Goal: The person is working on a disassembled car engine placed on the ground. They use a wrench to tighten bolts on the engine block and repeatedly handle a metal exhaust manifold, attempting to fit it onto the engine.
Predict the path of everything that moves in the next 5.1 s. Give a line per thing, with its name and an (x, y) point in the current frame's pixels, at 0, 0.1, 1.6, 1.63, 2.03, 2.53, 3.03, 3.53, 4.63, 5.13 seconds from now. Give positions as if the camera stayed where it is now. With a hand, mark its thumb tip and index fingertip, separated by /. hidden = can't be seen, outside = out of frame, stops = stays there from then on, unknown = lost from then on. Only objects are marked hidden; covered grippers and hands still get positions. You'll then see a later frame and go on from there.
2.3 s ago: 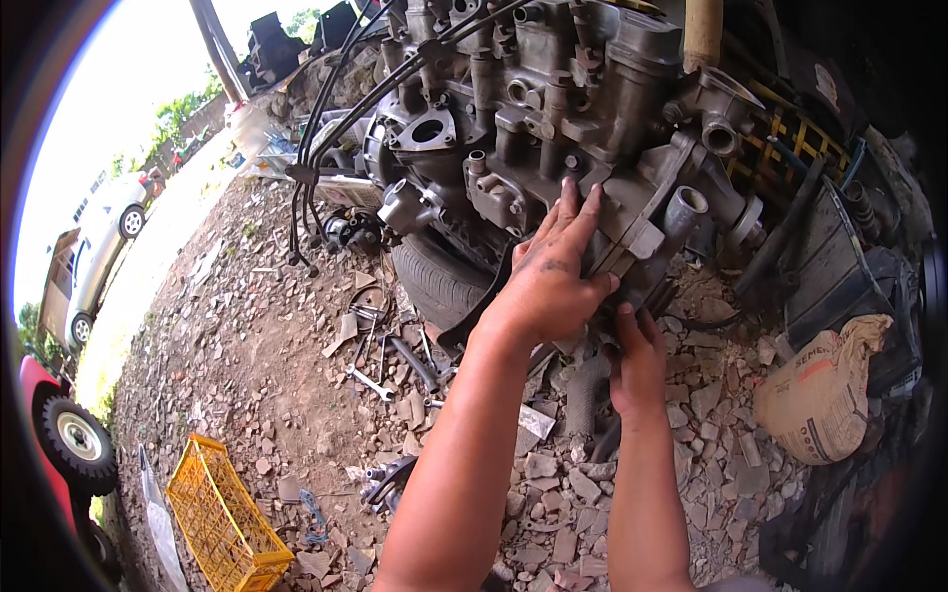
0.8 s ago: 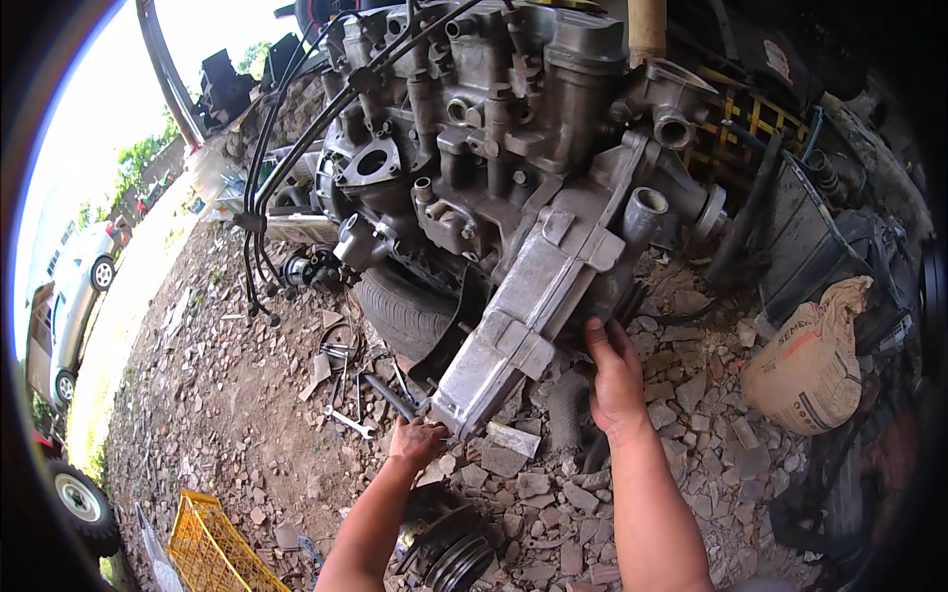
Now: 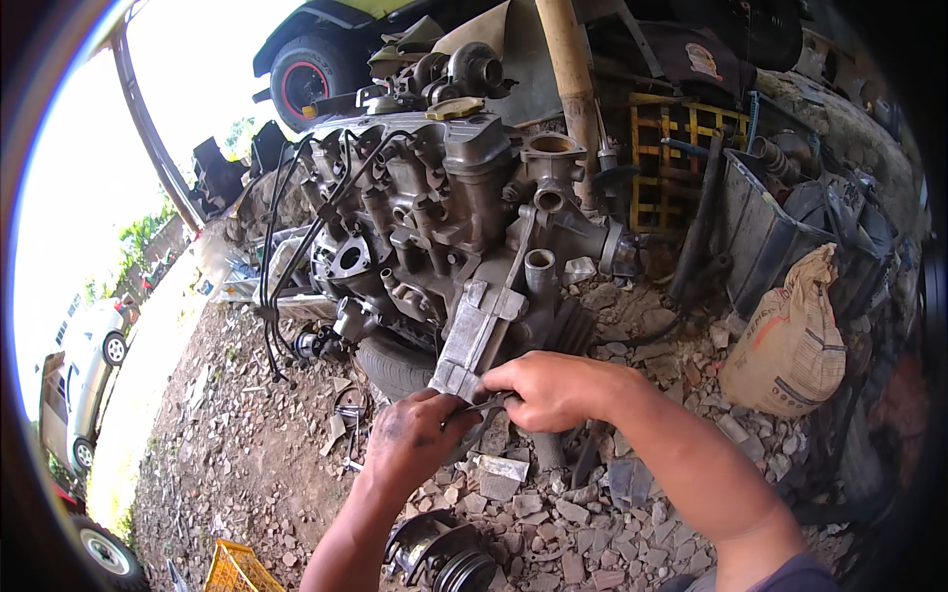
small steel wrench: (483, 404) (505, 399) hidden hidden hidden (584, 252) (563, 257) (557, 247) hidden (638, 401)
left hand: (475, 419)/(462, 406) (499, 416)/(484, 401) (474, 294)/(445, 267) (473, 294)/(445, 267) (478, 299)/(446, 267) (466, 301)/(436, 271) (468, 297)/(436, 272) (475, 292)/(441, 270) (482, 291)/(451, 262) (429, 356)/(429, 338)
right hand: (512, 405)/(489, 396) (528, 405)/(511, 396) (537, 263)/(538, 240) (534, 263)/(534, 238) (558, 270)/(561, 251) (586, 272)/(577, 271) (582, 261)/(571, 261) (570, 256)/(560, 256) (627, 244)/(621, 234) (647, 411)/(640, 404)

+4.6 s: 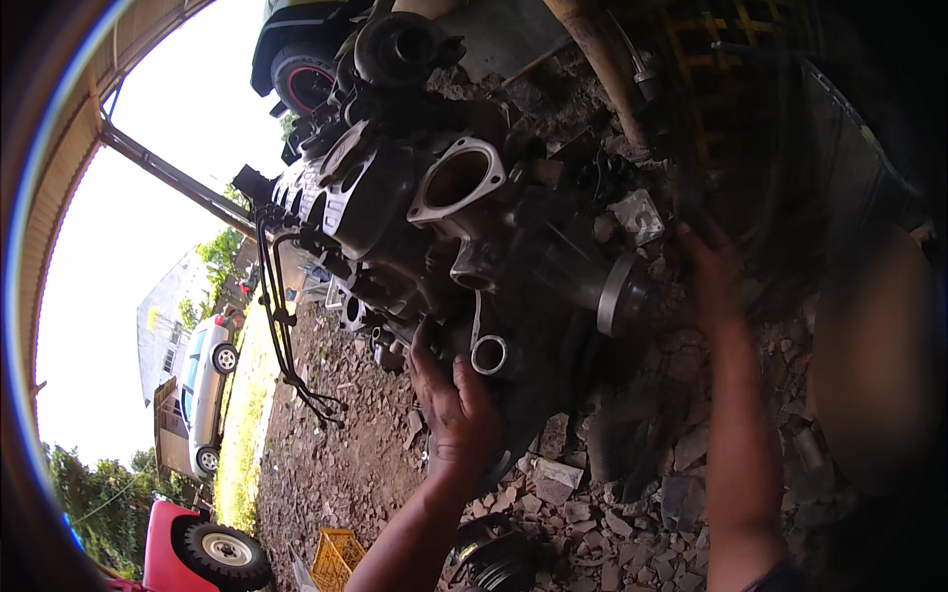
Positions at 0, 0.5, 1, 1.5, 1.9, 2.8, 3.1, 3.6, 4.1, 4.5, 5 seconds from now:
small steel wrench: hidden (706, 414) (602, 491) (634, 478) (572, 518) hidden hidden hidden hidden hidden hidden
larger silver open-end wrench: hidden hidden (452, 457) (459, 455) (413, 466) (691, 473) (734, 362) (631, 266) (606, 255) (603, 258) hidden
left hand: (464, 356)/(430, 319) (432, 416)/(432, 395) (467, 477)/(462, 477) (475, 456)/(471, 463) (429, 485)/(434, 481) (420, 484)/(428, 468) (453, 363)/(433, 334) (452, 370)/(435, 351) (452, 379)/(435, 355) (450, 381)/(435, 358) (460, 373)/(439, 345)
right hand: (682, 226)/(675, 205) (712, 431)/(710, 414) (613, 498)/(619, 491) (626, 485)/(634, 473) (565, 524)/(571, 513) (725, 474)/(728, 472) (752, 379)/(747, 367) (648, 288)/(635, 293) (617, 272)/(606, 281) (606, 273)/(600, 279) (605, 296)/(610, 245)

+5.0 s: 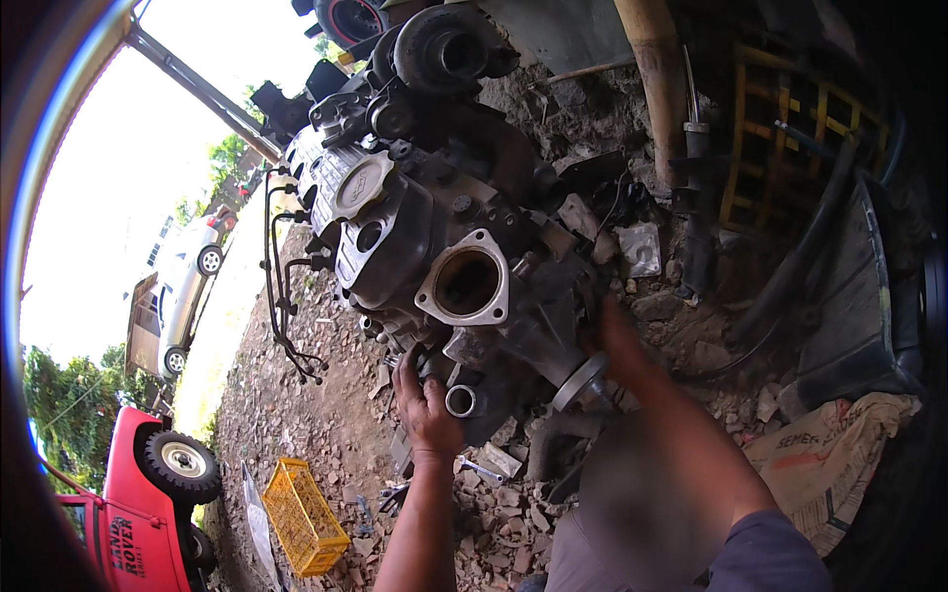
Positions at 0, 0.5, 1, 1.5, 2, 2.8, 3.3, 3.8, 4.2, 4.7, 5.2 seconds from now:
larger silver open-end wrench: hidden hidden hidden (616, 309) (584, 300) (604, 289) hidden hidden hidden (607, 231) (618, 231)
left hand: (432, 379)/(419, 346) (434, 379)/(420, 346) (435, 378)/(420, 345) (413, 376)/(409, 348) (417, 375)/(411, 347) (429, 366)/(419, 336) (453, 360)/(429, 336) (456, 367)/(431, 339) (446, 376)/(429, 345) (435, 378)/(423, 349) (444, 372)/(429, 343)
right hand: (578, 335)/(598, 288) (589, 326)/(586, 249) (581, 312)/(602, 254) (613, 325)/(609, 309) (586, 311)/(582, 302) (591, 298)/(604, 266) (615, 220)/(594, 220) (563, 262)/(544, 271) (602, 301)/(590, 255) (628, 263)/(611, 238) (631, 197)/(631, 196)

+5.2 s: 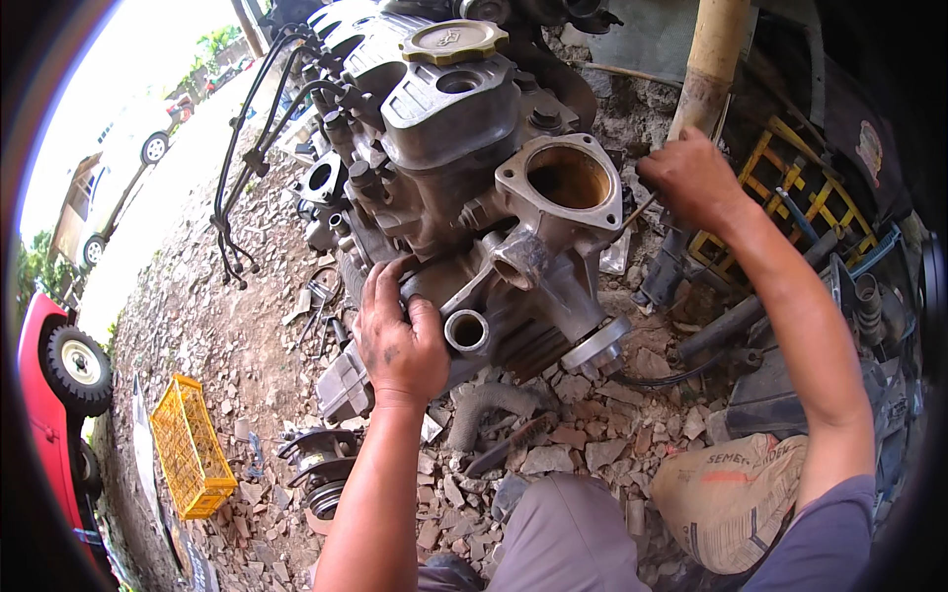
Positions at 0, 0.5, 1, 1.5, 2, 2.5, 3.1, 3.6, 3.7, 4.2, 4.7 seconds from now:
larger silver open-end wrench: (640, 210) (664, 232) (644, 249) (626, 264) (654, 271) (599, 291) (625, 268) (648, 246) (668, 275) (590, 289) (601, 269)
right hand: (656, 187)/(656, 186) (672, 258)/(662, 239) (587, 291)/(575, 278) (633, 282)/(624, 264) (672, 293)/(657, 262) (601, 299)/(587, 285) (597, 281)/(587, 270) (678, 257)/(668, 237) (662, 286)/(656, 268) (588, 291)/(574, 277) (583, 290)/(568, 275)

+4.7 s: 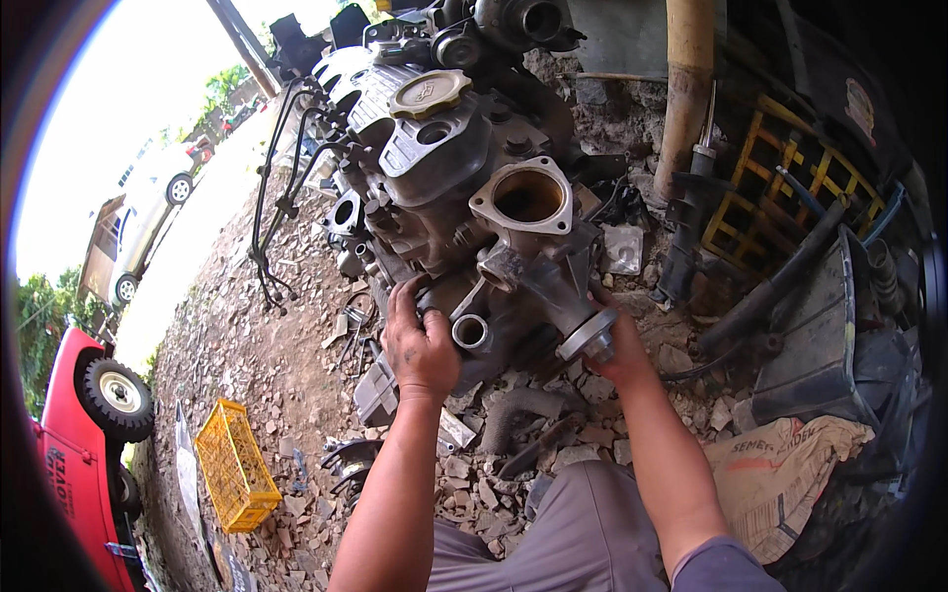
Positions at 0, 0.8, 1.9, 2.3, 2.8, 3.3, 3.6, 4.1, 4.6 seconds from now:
larger silver open-end wrench: (606, 270) (618, 233) (592, 277) (584, 267) (668, 245) (585, 271) (580, 266) (653, 238) (625, 269)
left hand: (430, 310)/(421, 280) (423, 296)/(421, 269) (412, 304)/(413, 279) (406, 309)/(407, 282) (406, 309)/(406, 281) (405, 309)/(404, 278) (406, 311)/(405, 281) (408, 309)/(408, 280) (416, 328)/(409, 317)
right hand: (591, 292)/(578, 279) (600, 232)/(592, 245) (594, 277)/(585, 272) (587, 267)/(581, 262) (639, 250)/(630, 237) (585, 277)/(583, 267) (582, 271)/(582, 263) (639, 243)/(637, 234) (606, 261)/(607, 278)

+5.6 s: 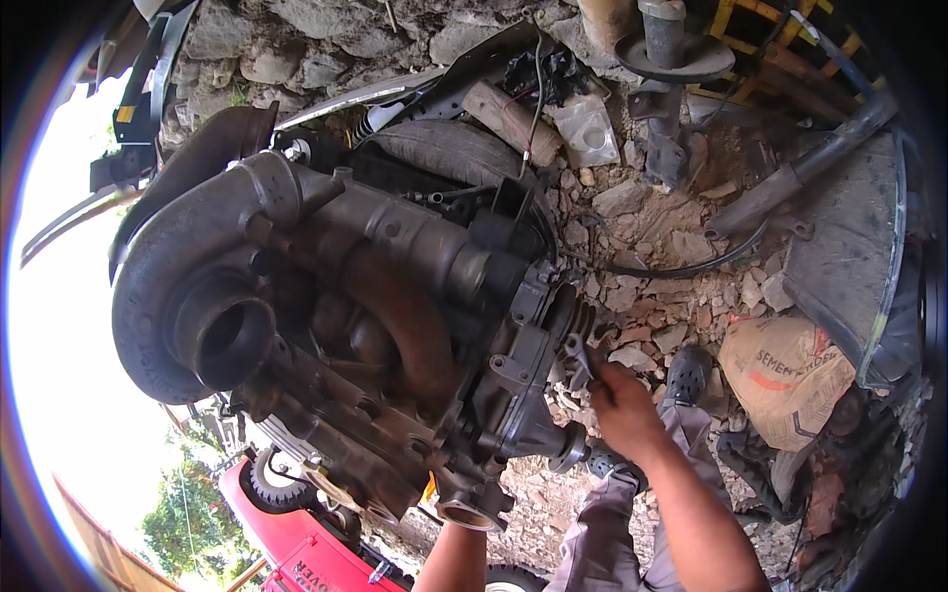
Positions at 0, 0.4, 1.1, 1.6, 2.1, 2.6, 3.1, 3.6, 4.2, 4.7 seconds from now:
larger silver open-end wrench: (584, 363) (615, 412) (621, 376) (618, 392) (616, 379) (606, 414) (577, 401) (647, 402) (597, 361) (582, 363)
left hand: (458, 433)/(464, 420) (476, 426)/(480, 414) (497, 413)/(491, 405) (497, 404)/(485, 396) (497, 401)/(484, 393) (495, 398)/(480, 390) (496, 401)/(482, 394) (500, 397)/(489, 387) (500, 409)/(490, 398) (498, 405)/(484, 395)
right hand: (595, 388)/(588, 353) (607, 417)/(595, 398) (594, 385)/(601, 386) (589, 393)/(598, 397) (591, 388)/(602, 390) (582, 403)/(594, 381) (565, 437)/(579, 410) (641, 424)/(630, 408) (570, 366)/(574, 371) (566, 366)/(573, 376)

